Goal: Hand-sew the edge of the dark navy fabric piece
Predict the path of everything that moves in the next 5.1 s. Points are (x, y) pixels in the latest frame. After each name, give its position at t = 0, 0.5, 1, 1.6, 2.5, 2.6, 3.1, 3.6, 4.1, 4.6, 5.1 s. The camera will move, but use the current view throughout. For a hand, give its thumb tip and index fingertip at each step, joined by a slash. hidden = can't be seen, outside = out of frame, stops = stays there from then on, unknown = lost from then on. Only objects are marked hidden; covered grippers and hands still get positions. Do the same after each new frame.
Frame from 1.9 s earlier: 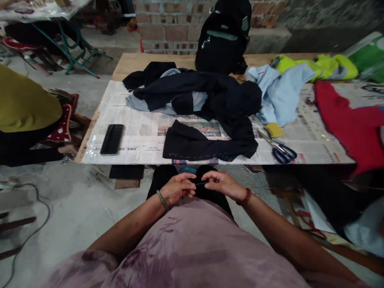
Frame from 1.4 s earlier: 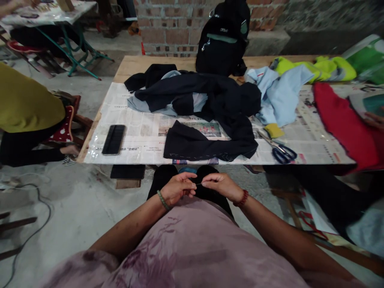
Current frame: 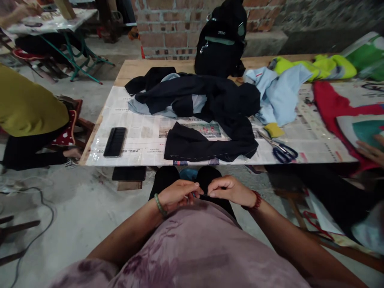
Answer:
sewing needle with thread: (205, 195) (205, 191) (204, 191) (186, 188) (189, 208) (187, 205) (169, 198) (176, 193) (207, 188) (213, 190) (187, 193)
left hand: (200, 183)/(202, 192) (202, 190)/(203, 198) (202, 195)/(201, 197) (185, 188)/(188, 185) (188, 206)/(188, 212) (186, 206)/(187, 210) (168, 199)/(170, 203) (176, 196)/(175, 197) (208, 190)/(203, 192) (212, 189)/(209, 191) (186, 193)/(183, 195)
right hand: (210, 194)/(209, 196) (208, 189)/(207, 190) (207, 188)/(206, 188) (187, 192)/(185, 194) (191, 208)/(189, 210) (189, 207)/(188, 208) (169, 196)/(171, 199) (176, 193)/(177, 194) (209, 187)/(206, 189) (213, 188)/(212, 193) (188, 192)/(190, 196)

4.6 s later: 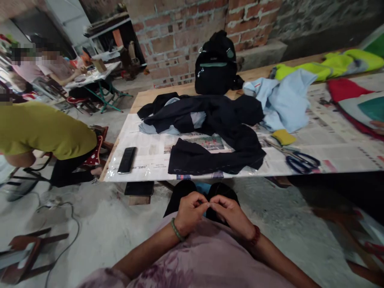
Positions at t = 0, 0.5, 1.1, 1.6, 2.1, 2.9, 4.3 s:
sewing needle with thread: (210, 204) (183, 207) (184, 210) (184, 211) (188, 205) (187, 205) (190, 209)
left hand: (208, 203)/(206, 205) (182, 207)/(181, 209) (180, 210)/(178, 213) (178, 213)/(174, 207) (180, 210)/(182, 205) (184, 202)/(187, 200) (189, 211)/(188, 213)
right hand: (209, 202)/(210, 207) (183, 206)/(187, 210) (185, 210)/(189, 213) (191, 209)/(196, 211) (194, 203)/(197, 205) (187, 210)/(189, 212) (189, 210)/(191, 214)

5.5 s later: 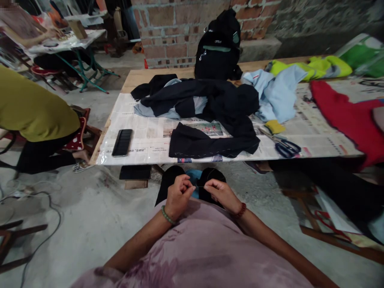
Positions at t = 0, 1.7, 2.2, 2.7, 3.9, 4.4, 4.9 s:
sewing needle with thread: (200, 186) (205, 160) (206, 162) (219, 152) (204, 177) (205, 181) (209, 179)
right hand: (205, 186)/(206, 189) (279, 126)/(279, 125) (278, 125)/(276, 124) (292, 122)/(290, 121) (269, 161)/(266, 159) (269, 166)/(265, 163) (247, 172)/(242, 171)

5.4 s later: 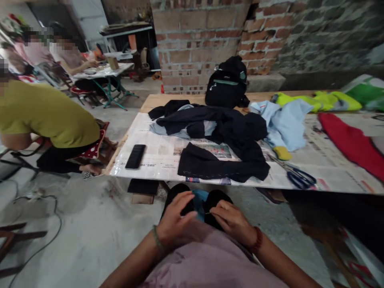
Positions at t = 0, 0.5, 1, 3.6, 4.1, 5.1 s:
sewing needle with thread: (206, 213) (213, 215) (215, 213) hidden hidden hidden
left hand: (195, 213)/(195, 198) (211, 216)/(211, 222) (216, 214)/(214, 220) (181, 159)/(180, 157) (179, 160)/(180, 158) (185, 172)/(187, 168)
right hand: (216, 213)/(210, 214) (218, 215)/(217, 218) (217, 212)/(214, 212) (317, 158)/(310, 160) (298, 149)/(295, 148) (258, 176)/(254, 165)

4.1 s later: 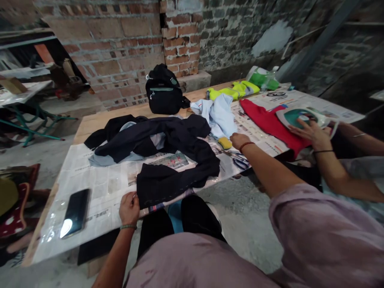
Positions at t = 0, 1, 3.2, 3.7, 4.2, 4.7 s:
left hand: (135, 196)/(137, 192) (146, 208)/(147, 202) (106, 217)/(103, 212) (128, 223)/(133, 223) (108, 244)/(113, 245) (87, 251)/(86, 254)
right hand: (233, 141)/(232, 140) (213, 181)/(207, 171) (215, 201)/(213, 194) (181, 209)/(178, 216) (193, 183)/(188, 183) (201, 171)/(200, 173)

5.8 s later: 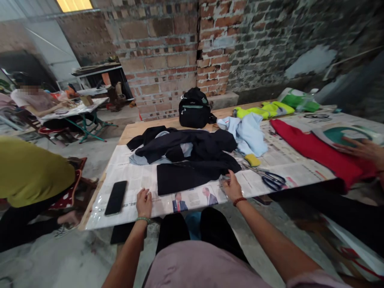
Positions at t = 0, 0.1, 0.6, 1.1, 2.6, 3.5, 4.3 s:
dark navy fabric piece: (205, 154) (205, 154) (205, 154) hidden (219, 170) (213, 173) (211, 169)
left hand: (150, 194)/(150, 191) (149, 189)/(149, 186) (169, 149)/(169, 143) unknown
right hand: (225, 182)/(228, 171) (222, 183)/(224, 173) (219, 183)/(220, 176) (219, 183)/(219, 178) (274, 181)/(265, 171) (256, 189)/(250, 186) (260, 175)/(257, 168)

